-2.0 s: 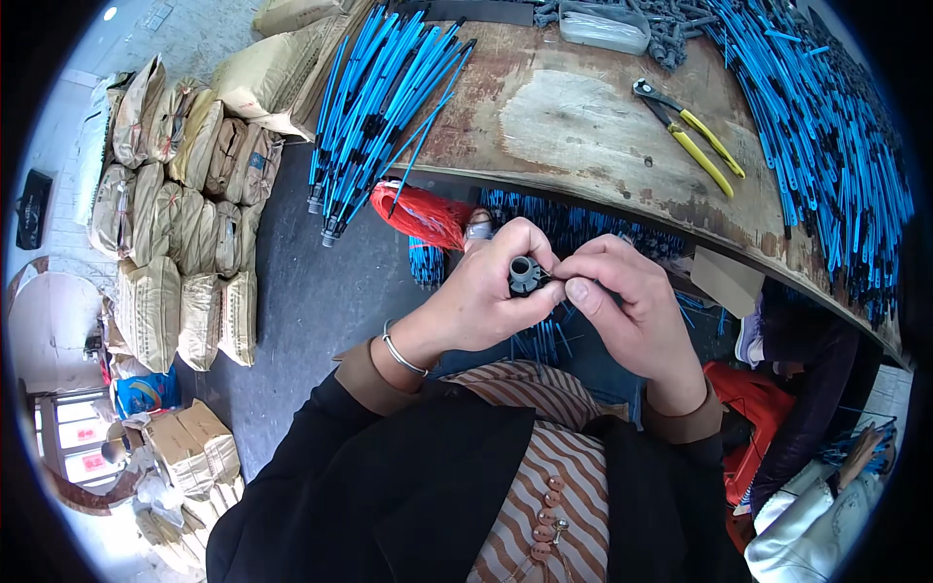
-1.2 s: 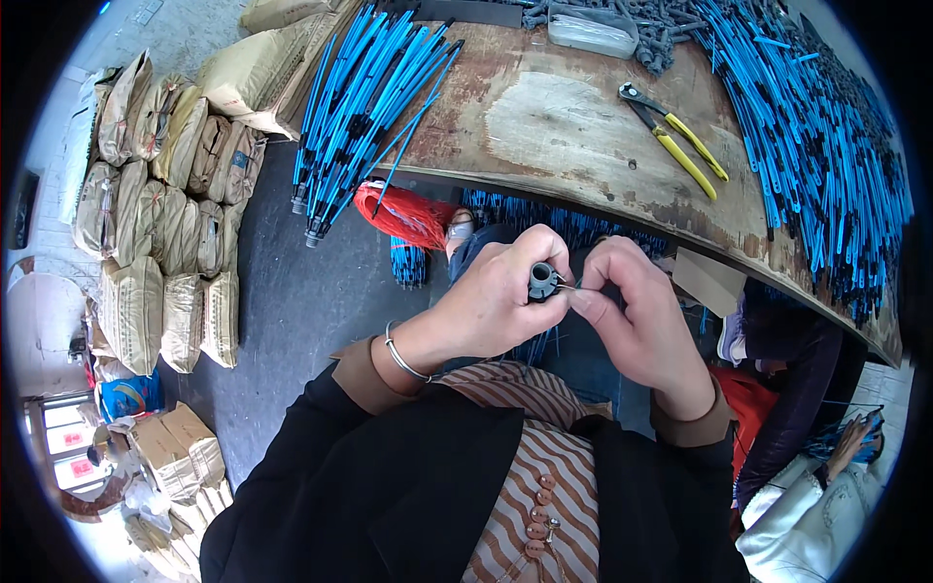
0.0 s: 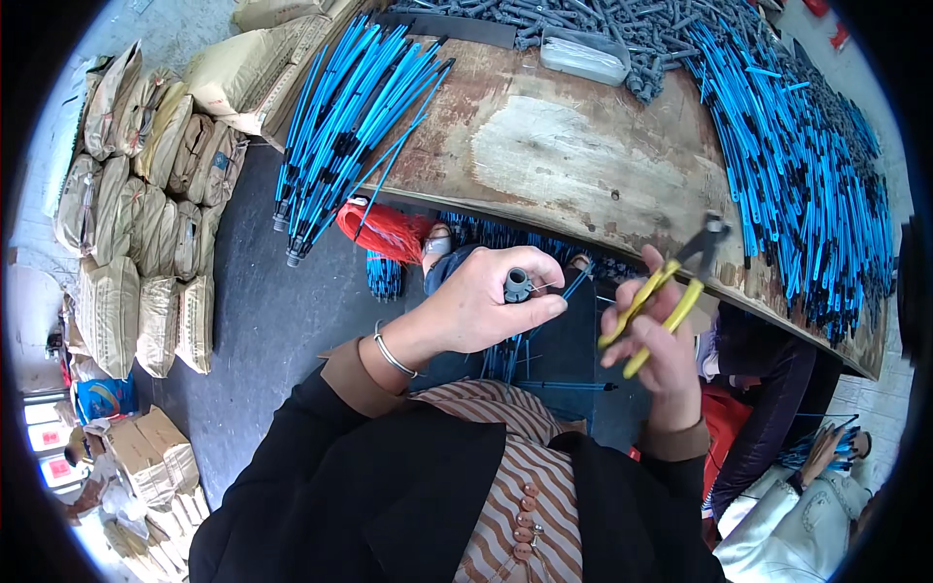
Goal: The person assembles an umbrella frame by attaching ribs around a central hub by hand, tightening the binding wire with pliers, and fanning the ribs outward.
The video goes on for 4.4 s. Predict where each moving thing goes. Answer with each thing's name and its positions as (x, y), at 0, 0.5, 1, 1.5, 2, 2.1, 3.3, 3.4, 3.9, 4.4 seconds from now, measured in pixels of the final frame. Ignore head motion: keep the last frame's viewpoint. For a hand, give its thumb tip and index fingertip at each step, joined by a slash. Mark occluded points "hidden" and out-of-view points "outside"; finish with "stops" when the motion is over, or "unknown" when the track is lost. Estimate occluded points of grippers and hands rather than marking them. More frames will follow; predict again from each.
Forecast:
blue umbrella rib assembly with grey hub: (518, 287) (526, 291) (524, 285) (537, 348) (537, 337) (529, 310) (533, 310) (549, 321) (544, 312) (521, 286)
yellow-handled pliers: (668, 286) (613, 309) (603, 310) (591, 410) (590, 406) (595, 378) (604, 357) (614, 359) (597, 353) (570, 279)
left hand: (561, 313)/(557, 286) (565, 353)/(559, 296) (564, 320)/(547, 290) (554, 401)/(587, 341) (556, 390)/(576, 338) (553, 382)/(575, 324) (567, 370)/(572, 323) (574, 370)/(576, 324) (569, 363)/(568, 324) (557, 344)/(565, 248)
right hand: (645, 318)/(650, 250) (639, 321)/(613, 298) (625, 327)/(604, 305) (616, 461)/(575, 427) (607, 465)/(574, 413) (618, 454)/(583, 405) (620, 428)/(610, 356) (633, 399)/(634, 330) (609, 384)/(606, 349) (521, 335)/(535, 285)

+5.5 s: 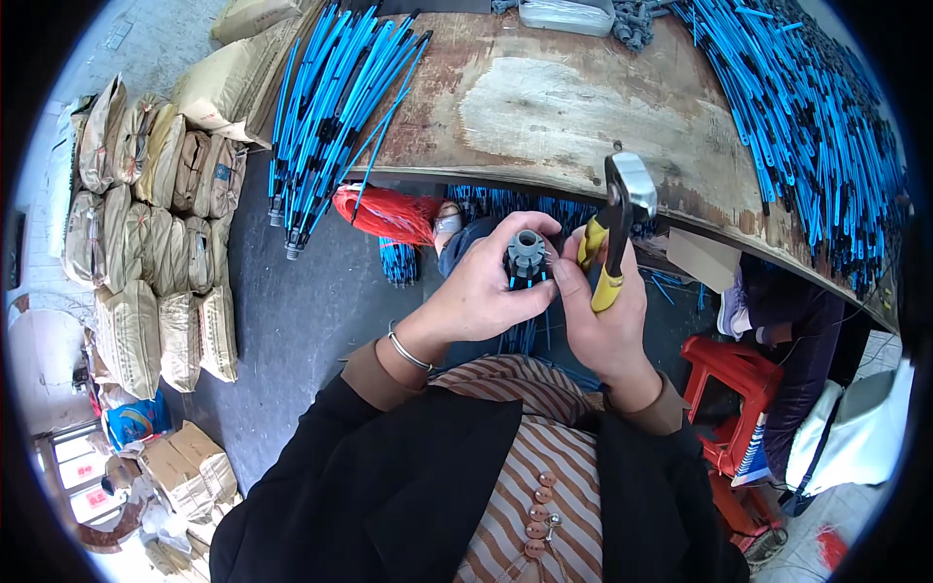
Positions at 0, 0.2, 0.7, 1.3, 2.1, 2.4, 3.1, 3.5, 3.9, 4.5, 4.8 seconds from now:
blue umbrella rib assembly with grey hub: (526, 264) (533, 266) (510, 290) (516, 254) (548, 309) (552, 300) (554, 298) (531, 280) (520, 289) (523, 277) (511, 260)
yellow-handled pliers: (612, 233) (582, 215) (622, 258) (597, 286) (607, 379) (632, 342) (635, 341) (596, 331) (612, 335) (615, 334) (596, 290)
left hand: (549, 286)/(554, 224) (557, 295)/(567, 230) (550, 273)/(541, 228) (562, 299)/(550, 246) (562, 364)/(582, 312) (574, 354)/(584, 297) (578, 347)/(579, 308) (569, 326)/(562, 291) (555, 338)/(552, 302) (560, 330)/(553, 291) (550, 297)/(553, 216)
right hand: (561, 265)/(579, 234) (568, 253)/(585, 213) (603, 302)/(619, 241) (642, 318)/(627, 273) (621, 454)/(580, 418) (662, 363)/(664, 297) (675, 383)/(655, 312) (616, 362)/(610, 322) (677, 362)/(657, 323) (639, 374)/(635, 354) (631, 321)/(635, 279)

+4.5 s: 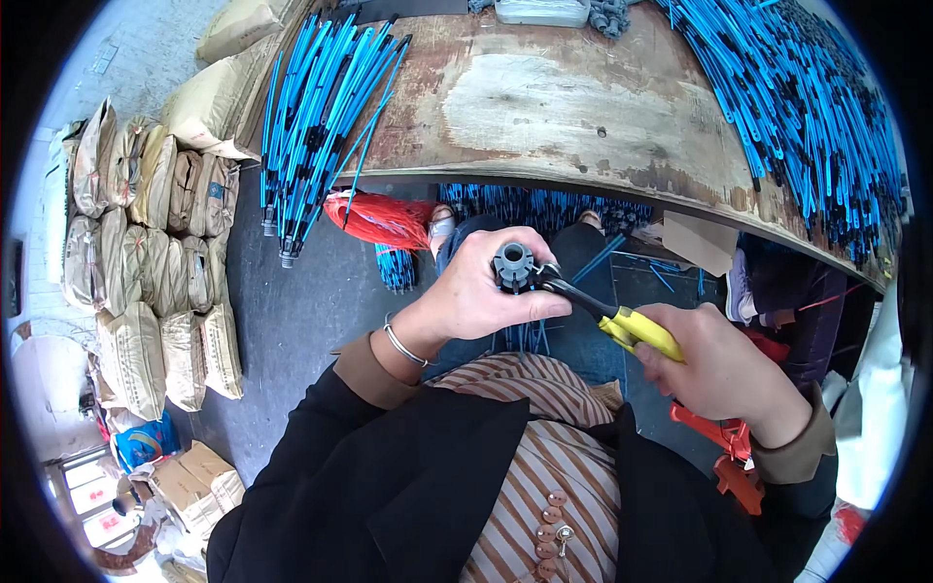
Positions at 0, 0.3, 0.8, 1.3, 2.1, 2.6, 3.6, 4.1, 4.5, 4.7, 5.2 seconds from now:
blue umbrella rib assembly with grey hub: (515, 270) (501, 254) (498, 263) (504, 251) (508, 257) (490, 268) (552, 317) (459, 329) (428, 290) (435, 287) (478, 292)
yellow-handled pliers: (609, 316) (587, 275) (654, 133) (614, 272) (602, 282) (673, 118) (676, 175) (678, 118) (663, 168) (543, 323) (576, 324)
left hand: (556, 320)/(545, 282) (542, 287)/(540, 208) (483, 268)/(511, 179) (541, 267)/(553, 233) (537, 286)/(544, 268) (480, 287)/(504, 181) (571, 339)/(539, 270) (464, 294)/(459, 274) (461, 304)/(463, 249) (478, 299)/(476, 245) (505, 313)/(513, 288)
right hand: (639, 358)/(634, 339) (627, 306)/(628, 264) (669, 171)/(689, 147) (656, 323)/(658, 291) (639, 322)/(649, 300) (678, 146)/(694, 108) (563, 315)/(564, 281) (693, 142)/(697, 104) (647, 219)/(650, 159) (581, 374)/(551, 289) (617, 375)/(597, 335)

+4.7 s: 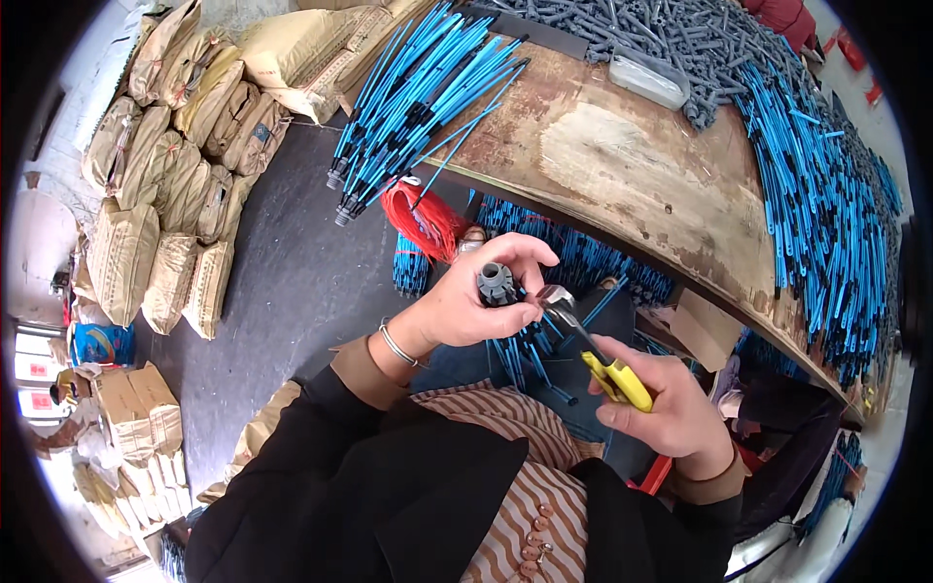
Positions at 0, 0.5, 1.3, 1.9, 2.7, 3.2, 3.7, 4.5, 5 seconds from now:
blue umbrella rib assembly with grey hub: (500, 294) (534, 312) (530, 320) (493, 301) (605, 381) (568, 383) (537, 343) (560, 352) (557, 345)
yellow-handled pliers: (598, 354) (622, 364) (715, 210) (717, 225) stops
left hand: (536, 318)/(550, 269) (551, 339)/(568, 319) (465, 309)/(534, 193) (517, 300)/(519, 240) (516, 269)/(550, 274) (535, 382)/(555, 339) (532, 348)/(533, 323) (555, 372)/(569, 355) (565, 339)/(561, 336)
right hand: (605, 412)/(600, 330) (636, 421)/(627, 381) (713, 248)/(735, 217) (492, 366)/(531, 286) (598, 418)/(662, 363) (557, 399)/(582, 366) (605, 388)/(623, 280) (562, 382)/(561, 356) (554, 353)/(567, 336)

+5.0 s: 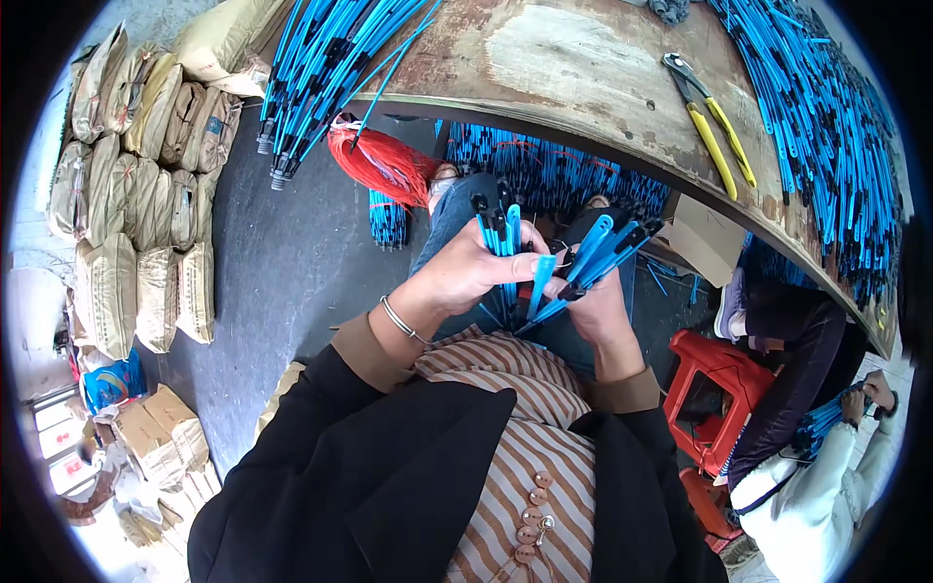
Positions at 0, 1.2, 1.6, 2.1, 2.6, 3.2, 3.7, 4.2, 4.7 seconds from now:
blue umbrella rib assembly with grey hub: (542, 274) (571, 293) (575, 308) (578, 307) (576, 301) (575, 310) (576, 320) (561, 302) (546, 259)
left hand: (548, 267)/(544, 264) (585, 298)/(572, 293) (583, 282)/(578, 276) (582, 288)/(570, 286) (589, 277)/(576, 276) (580, 295)/(567, 287) (588, 313)/(576, 290) (564, 300)/(567, 277) (544, 249)/(554, 225)
right hand: (542, 284)/(554, 262) (621, 301)/(573, 307) (588, 324)/(583, 306) (581, 298)/(577, 284) (592, 279)/(579, 275) (602, 300)/(588, 287) (606, 291)/(592, 292) (629, 241)/(598, 247) (546, 315)/(589, 200)

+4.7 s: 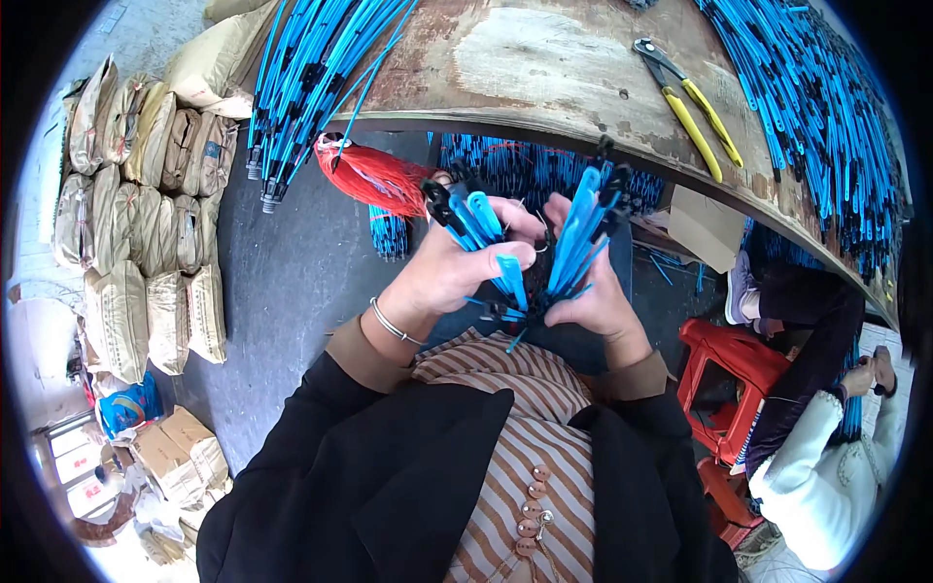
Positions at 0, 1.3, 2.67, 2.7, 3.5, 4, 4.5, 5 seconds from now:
blue umbrella rib assembly with grey hub: (531, 259) (550, 263) (540, 264) (538, 270) (501, 298) (499, 296) (503, 298) (511, 277)
grey plastic runner hub: hidden hidden (500, 104) (495, 145) (499, 263) (504, 269) (508, 273) (518, 257)
left hand: (523, 250)/(533, 226) (550, 264)/(548, 247) (487, 85)/(505, 61) (479, 142)/(500, 117) (479, 280)/(507, 245) (482, 271)/(514, 222) (489, 279)/(520, 257) (481, 291)/(518, 256)
right hand: (536, 315)/(574, 198) (531, 296)/(546, 272) (535, 283)/(526, 244) (535, 289)/(525, 250) (500, 317)/(507, 289) (499, 312)/(512, 286) (498, 309)/(515, 286) (510, 285)/(527, 261)

